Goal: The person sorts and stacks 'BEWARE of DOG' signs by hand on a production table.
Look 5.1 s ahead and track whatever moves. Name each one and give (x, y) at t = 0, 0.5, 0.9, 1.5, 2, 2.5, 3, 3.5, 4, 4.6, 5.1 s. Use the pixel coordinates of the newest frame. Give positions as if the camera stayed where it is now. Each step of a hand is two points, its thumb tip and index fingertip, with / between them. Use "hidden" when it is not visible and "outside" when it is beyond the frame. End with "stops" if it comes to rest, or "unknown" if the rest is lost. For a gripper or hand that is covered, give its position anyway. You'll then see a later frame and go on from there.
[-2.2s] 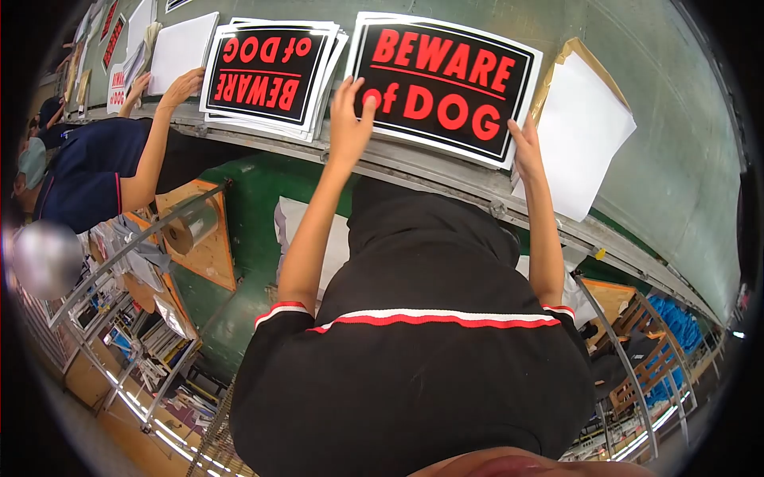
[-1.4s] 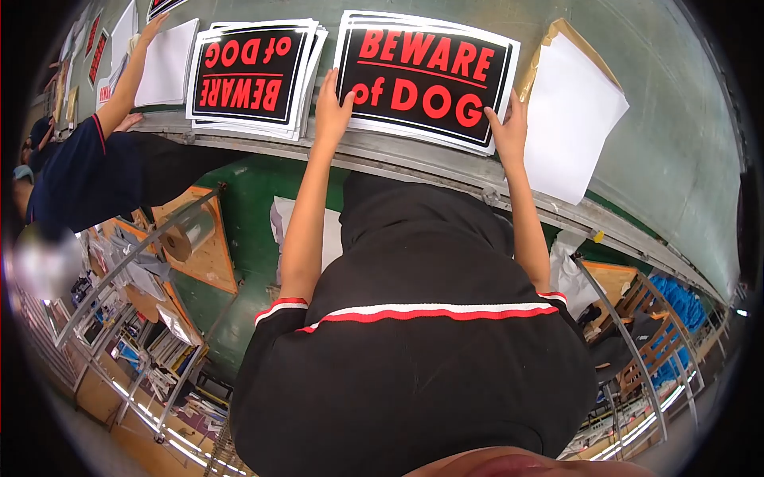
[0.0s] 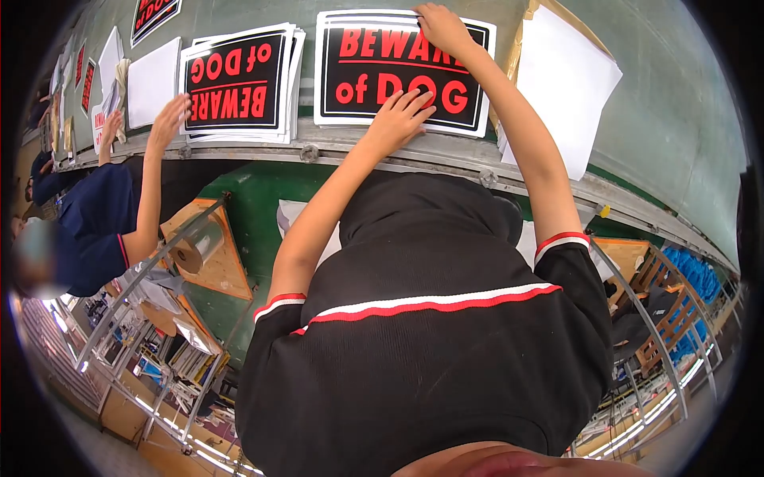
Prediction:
white paper sheet: (566, 91) (566, 91) (566, 91) (563, 93) (529, 78) (404, 69) (403, 69) (403, 70) (405, 69) hidden hidden
black and red BEWARE of DOG sign: hidden hidden hidden hidden hidden hidden hidden (236, 83) (265, 85) (405, 72) (408, 69)
left hand: (421, 130)/(434, 108) (361, 123)/(345, 84) (356, 123)/(324, 80) (354, 123)/(326, 82) (352, 122)/(316, 90) (346, 124)/(303, 90) (345, 123)/(298, 90) (290, 109)/(267, 92) (322, 117)/(310, 95) (334, 87)/(319, 69) (331, 73)/(312, 60)
right hand: (416, 18)/(414, 9) (366, 17)/(367, 4) (360, 20)/(362, 9) (515, 82)/(534, 70) (470, 90)/(472, 84) (393, 122)/(390, 112) (387, 127)/(385, 114) (383, 126)/(373, 108) (354, 101)/(350, 86) (479, 85)/(487, 62) (476, 81)/(486, 60)

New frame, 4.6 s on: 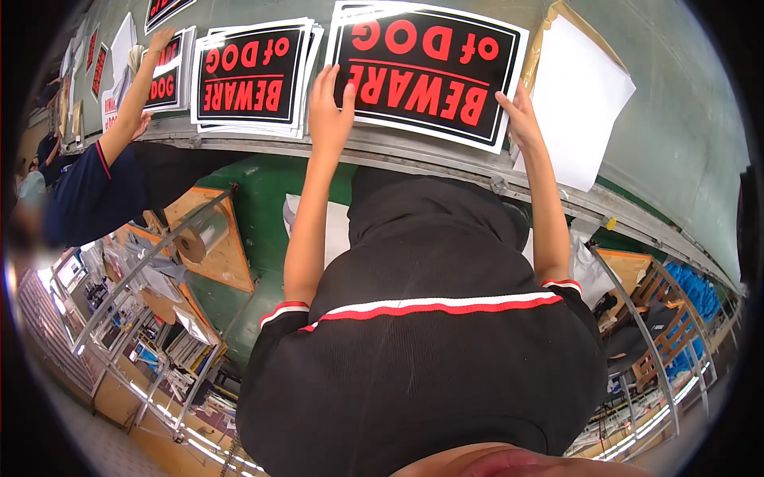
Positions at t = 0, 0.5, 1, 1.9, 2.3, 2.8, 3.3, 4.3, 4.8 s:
white paper sheet: (574, 103) (574, 103) (574, 103) (574, 103) (574, 103) (578, 107) (551, 91) (421, 67) (437, 69)
black and red BEWARE of DOG sign: (248, 76) (248, 76) (248, 76) (248, 76) (248, 76) (248, 76) (253, 73) (273, 67) (333, 75)
left hand: (351, 85)/(337, 66) (348, 70)/(329, 56) (345, 70)/(328, 55) (347, 68)/(325, 53) (350, 69)/(326, 53) (336, 75)/(313, 54) (307, 102)/(285, 79) (321, 90)/(310, 69) (394, 116)/(386, 86)
right hand: (495, 92)/(504, 69) (492, 87)/(503, 67) (495, 89)/(501, 69) (492, 83)/(513, 67) (499, 88)/(519, 73) (541, 88)/(562, 78) (496, 87)/(502, 68) (413, 117)/(403, 113) (419, 84)/(408, 72)

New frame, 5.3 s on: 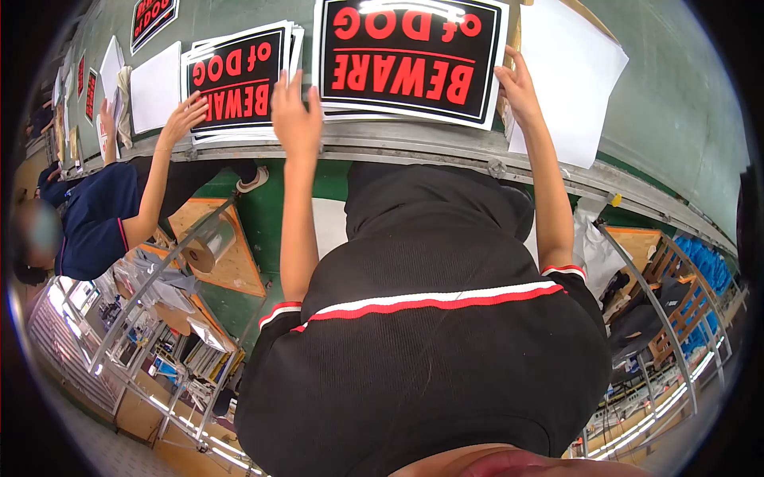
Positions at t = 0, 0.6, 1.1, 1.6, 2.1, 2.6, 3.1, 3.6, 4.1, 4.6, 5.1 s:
white paper sheet: (569, 80) (569, 82) (570, 76) (398, 56) (406, 56) (462, 59) hidden hidden hidden hidden hidden
black and red BEWARE of DOG sign: hidden hidden (234, 83) (238, 83) (244, 85) (345, 64) (406, 60) (406, 60) (406, 60) hidden hidden
white paper sheet: hidden hidden hidden (568, 85) (568, 85) (568, 85) (568, 85) (567, 82) (419, 49) (436, 65) hidden
black and red BEWARE of DOG sign: hidden hidden hidden hidden hidden (230, 87) (230, 87) (234, 81) (237, 82) (323, 66) (418, 62)
left hand: (317, 88)/(298, 72) (300, 107)/(279, 92) (294, 107)/(269, 94) (292, 109)/(277, 94) (289, 110)/(282, 93) (387, 131)/(377, 108) (291, 106)/(267, 93) (293, 108)/(266, 98) (288, 109)/(272, 96) (376, 120)/(364, 93) (307, 95)/(293, 76)
right hand: (495, 66)/(500, 47) (528, 64)/(547, 52) (523, 77)/(531, 64) (415, 99)/(407, 87) (381, 113)/(379, 90) (423, 70)/(442, 42) (496, 70)/(509, 55) (531, 81)/(539, 71) (410, 92)/(409, 83) (383, 84)/(381, 62) (492, 83)/(498, 66)

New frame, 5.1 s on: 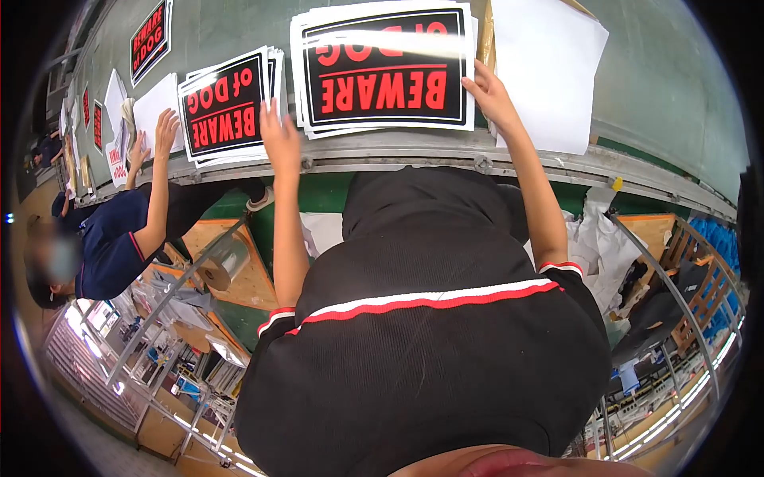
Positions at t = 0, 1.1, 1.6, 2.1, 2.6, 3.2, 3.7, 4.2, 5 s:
black and red BEWARE of DOG sign: (386, 69) (385, 105) hidden hidden hidden hidden hidden hidden hidden
white paper sheet: (548, 72) (422, 51) (393, 76) (396, 75) (394, 76) (387, 77) (380, 76) (383, 71) hidden
black and red BEWARE of DOG sign: hidden hidden hidden hidden hidden hidden (213, 120) (247, 104) (399, 85)
left hand: (288, 114)/(273, 98) (296, 126)/(291, 110) (283, 120)/(269, 108) unknown
right hand: (463, 79)/(469, 61) (421, 99)/(417, 85) (383, 134)/(384, 118) (385, 128)/(387, 116) (385, 127)/(386, 116) (385, 127)/(384, 116) (387, 128)/(384, 117) (352, 103)/(350, 89) (482, 81)/(501, 56)

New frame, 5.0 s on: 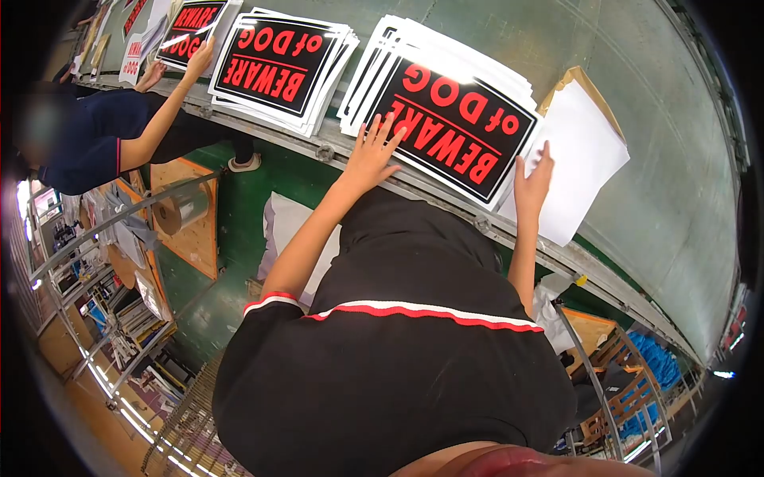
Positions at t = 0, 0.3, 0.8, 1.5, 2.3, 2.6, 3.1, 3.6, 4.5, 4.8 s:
black and red BEWARE of DOG sign: (451, 128) (447, 116) (438, 115) (434, 115) (437, 115) (443, 115) (433, 127) (434, 125) (433, 113) (433, 106)
left hand: (398, 168)/(407, 127) (393, 155)/(396, 118) (383, 151)/(371, 104) (378, 145)/(349, 93) (374, 69)/(354, 44) (378, 53)/(360, 32) (383, 64)/(367, 44) (424, 170)/(453, 137) (426, 117)/(420, 85) (387, 55)/(368, 40)
right hand: (519, 158)/(543, 145) (459, 76)/(464, 62) (426, 39)/(431, 20) (425, 43)/(422, 37) (517, 113)/(535, 103) (521, 139)/(535, 127) (498, 180)/(523, 153) (510, 180)/(511, 170) (520, 124)/(535, 122) (521, 116)/(536, 112)

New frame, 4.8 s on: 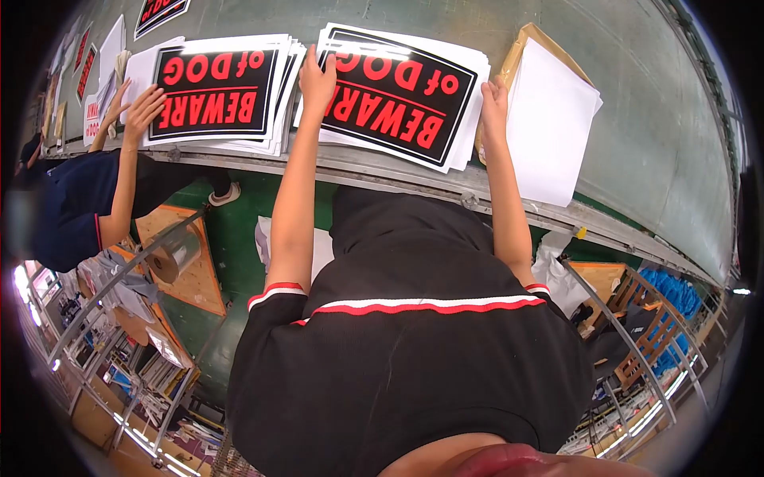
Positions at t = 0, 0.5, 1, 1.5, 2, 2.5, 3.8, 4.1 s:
left hand: (333, 55)/(312, 45) (324, 53)/(305, 45) (329, 122)/(296, 94) (337, 139)/(306, 109) (442, 164)/(464, 142) (445, 158)/(462, 141) (442, 152)/(459, 127) (350, 141)/(319, 95)
right hand: (483, 84)/(497, 77) (482, 75)/(496, 68) (438, 40)/(440, 26) (365, 35)/(366, 27) (455, 36)/(448, 33) (460, 42)/(453, 39) (458, 46)/(454, 34) (459, 120)/(464, 99)

